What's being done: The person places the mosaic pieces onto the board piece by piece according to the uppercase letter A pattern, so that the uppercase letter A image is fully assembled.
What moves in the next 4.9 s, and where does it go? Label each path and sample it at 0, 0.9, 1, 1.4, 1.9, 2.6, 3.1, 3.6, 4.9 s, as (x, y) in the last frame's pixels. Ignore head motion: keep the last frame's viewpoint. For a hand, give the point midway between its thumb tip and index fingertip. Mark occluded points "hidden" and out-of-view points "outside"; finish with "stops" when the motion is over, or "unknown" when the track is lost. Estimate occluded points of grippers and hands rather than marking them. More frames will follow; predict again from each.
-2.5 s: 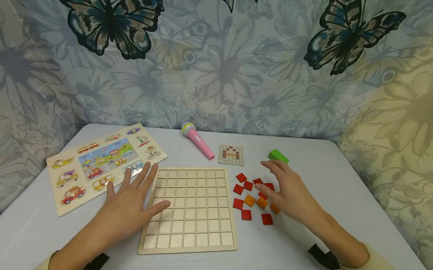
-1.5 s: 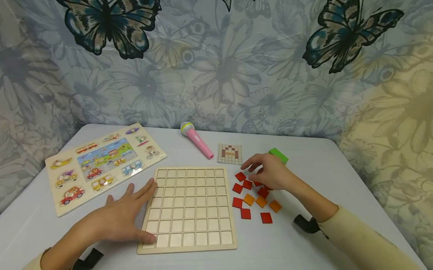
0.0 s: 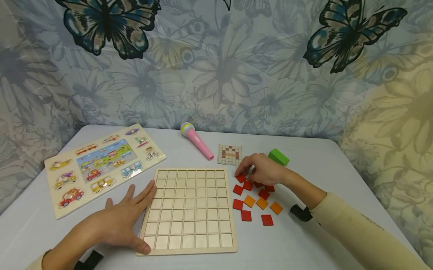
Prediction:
red square mosaic tile: (241, 178) (241, 174) (241, 173) (235, 169) (219, 169) (201, 172) (194, 172) stops
right hand: (249, 178) (247, 175) (247, 174) (241, 171) (225, 171) (207, 174) (200, 174) stops

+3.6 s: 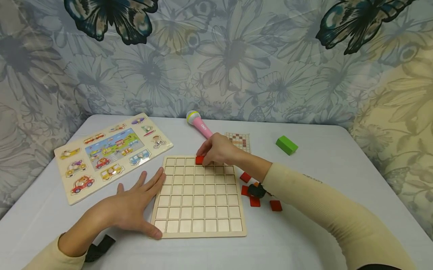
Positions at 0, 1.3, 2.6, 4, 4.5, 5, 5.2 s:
right hand: (207, 162) (206, 163) (225, 153) (262, 165) (261, 171) (261, 174) (262, 175)

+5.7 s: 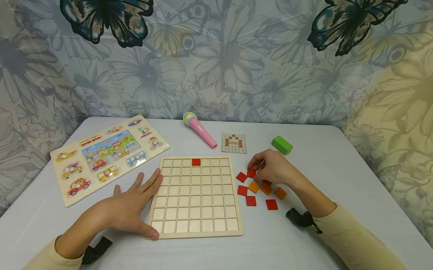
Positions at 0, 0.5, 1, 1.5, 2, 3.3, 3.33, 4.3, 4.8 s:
red square mosaic tile: (251, 173) (252, 173) (252, 170) (250, 170) (249, 168) (229, 164) (228, 164) (211, 167) (207, 169)
right hand: (258, 175) (258, 174) (257, 171) (256, 171) (255, 170) (235, 166) (235, 166) (217, 171) (213, 171)

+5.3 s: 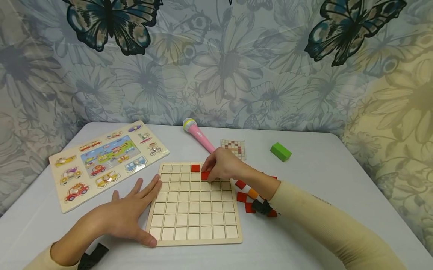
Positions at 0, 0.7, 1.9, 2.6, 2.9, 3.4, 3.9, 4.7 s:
right hand: (211, 178) (211, 179) (216, 174) (235, 169) (244, 169) (248, 175) (250, 182) (248, 185)

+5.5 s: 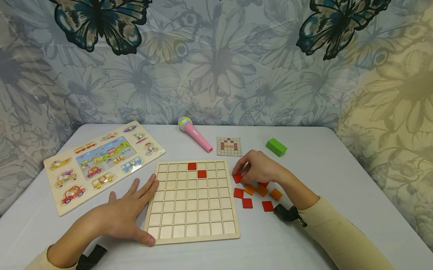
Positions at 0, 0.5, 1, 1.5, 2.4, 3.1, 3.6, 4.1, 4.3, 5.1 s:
red square mosaic tile: (237, 178) (238, 176) (237, 173) (233, 170) (216, 167) (201, 168) (192, 170) (184, 171) (182, 172) (181, 174)
right hand: (244, 180) (245, 178) (244, 175) (239, 171) (221, 169) (208, 171) (198, 172) (191, 174) stops

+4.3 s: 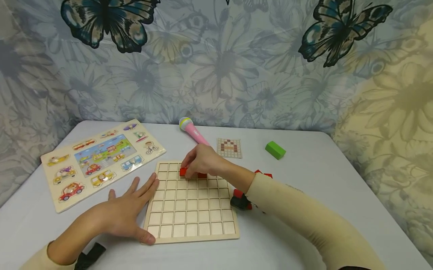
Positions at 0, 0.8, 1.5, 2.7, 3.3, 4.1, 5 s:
right hand: (190, 175) (190, 176) (189, 177) (220, 167) (258, 162) (273, 172) (273, 179)

